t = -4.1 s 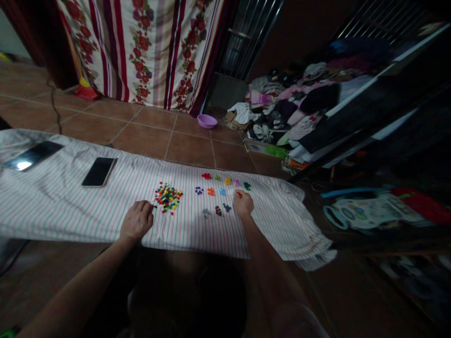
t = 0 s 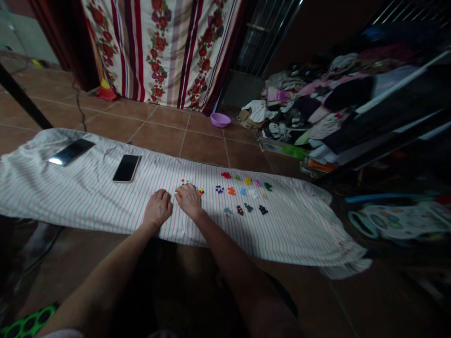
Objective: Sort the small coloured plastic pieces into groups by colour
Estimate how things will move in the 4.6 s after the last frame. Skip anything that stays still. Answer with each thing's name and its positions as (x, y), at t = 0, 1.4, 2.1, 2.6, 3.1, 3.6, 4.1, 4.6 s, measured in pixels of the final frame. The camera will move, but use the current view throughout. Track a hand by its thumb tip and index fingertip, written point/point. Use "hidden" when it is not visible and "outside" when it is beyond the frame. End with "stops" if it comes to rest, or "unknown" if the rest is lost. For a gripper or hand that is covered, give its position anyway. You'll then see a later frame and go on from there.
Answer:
small yellow plastic piece: hidden hidden hidden hidden (196, 205) (205, 203) (247, 185) hidden
right hand: (177, 194)/(176, 194) (258, 196)/(255, 194) (232, 200)/(227, 197) (197, 207)/(193, 205) (197, 207)/(195, 208) (208, 203)/(207, 203) (249, 187)/(245, 185) unknown

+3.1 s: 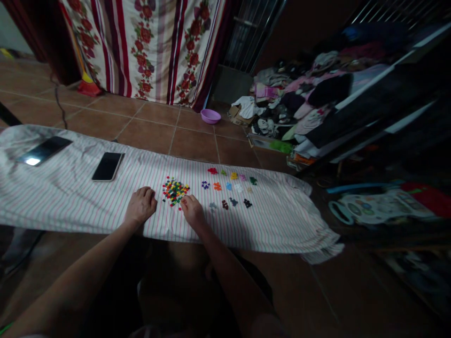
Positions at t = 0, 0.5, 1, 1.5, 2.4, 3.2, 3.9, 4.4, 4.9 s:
small yellow plastic piece: (181, 201) (190, 198) (233, 179) hidden hidden hidden hidden hidden hidden
left hand: (153, 198)/(155, 196) (153, 198)/(155, 195) (154, 198)/(156, 195) (154, 198)/(155, 194) (154, 198)/(155, 194) (153, 198)/(155, 195) (153, 199)/(155, 195) (151, 200)/(154, 195) (166, 213)/(166, 208)
right hand: (182, 202)/(181, 204) (192, 199)/(191, 199) (235, 181)/(231, 179) unknown

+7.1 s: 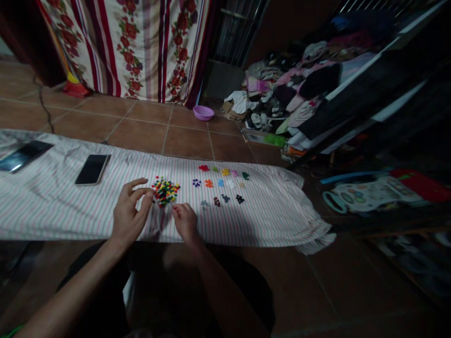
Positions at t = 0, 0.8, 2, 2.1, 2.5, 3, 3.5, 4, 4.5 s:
small red plastic piece: (173, 207) (208, 171) (208, 168) (207, 168) (208, 169) hidden hidden hidden hidden
right hand: (175, 210)/(172, 209) (209, 172)/(206, 171) (210, 167)/(207, 167) (210, 168)/(206, 167) (211, 169)/(207, 168) (180, 194)/(175, 193) (160, 208)/(158, 205) stops

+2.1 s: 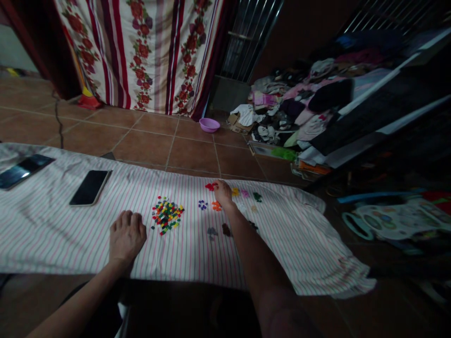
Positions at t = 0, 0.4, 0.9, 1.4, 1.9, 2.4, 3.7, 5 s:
right hand: (216, 186)/(212, 186) (218, 188)/(213, 186) (183, 219)/(178, 217) (160, 236)/(157, 231) (162, 237)/(158, 229) (164, 234)/(160, 230) (169, 235)/(166, 231) (169, 235)/(166, 232)

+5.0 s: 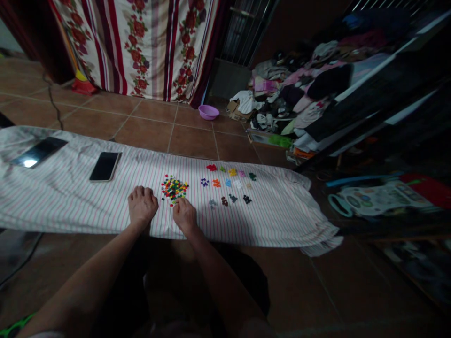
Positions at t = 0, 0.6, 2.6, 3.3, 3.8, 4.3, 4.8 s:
small dark green plastic piece: (174, 204) (175, 203) (249, 182) (258, 179) hidden hidden hidden
right hand: (178, 205)/(175, 203) (178, 205)/(175, 204) (247, 183)/(249, 181) (260, 181)/(260, 178) (259, 182)/(257, 180) (205, 193)/(200, 192) (180, 201)/(176, 198)

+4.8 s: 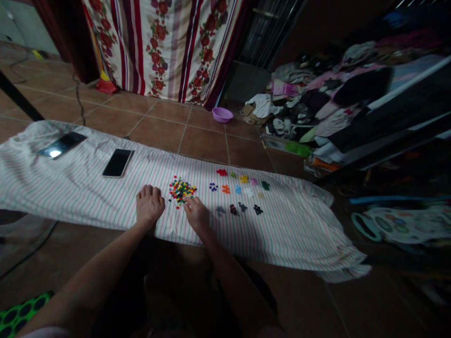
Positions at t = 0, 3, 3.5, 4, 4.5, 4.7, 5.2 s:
small green plastic piece: (186, 201) (272, 191) stops
right hand: (186, 204)/(183, 201) (268, 193)/(271, 192) (269, 194)/(272, 193) (269, 196)/(271, 195) (213, 200)/(211, 197) (196, 202)/(192, 199) (191, 202)/(188, 199)

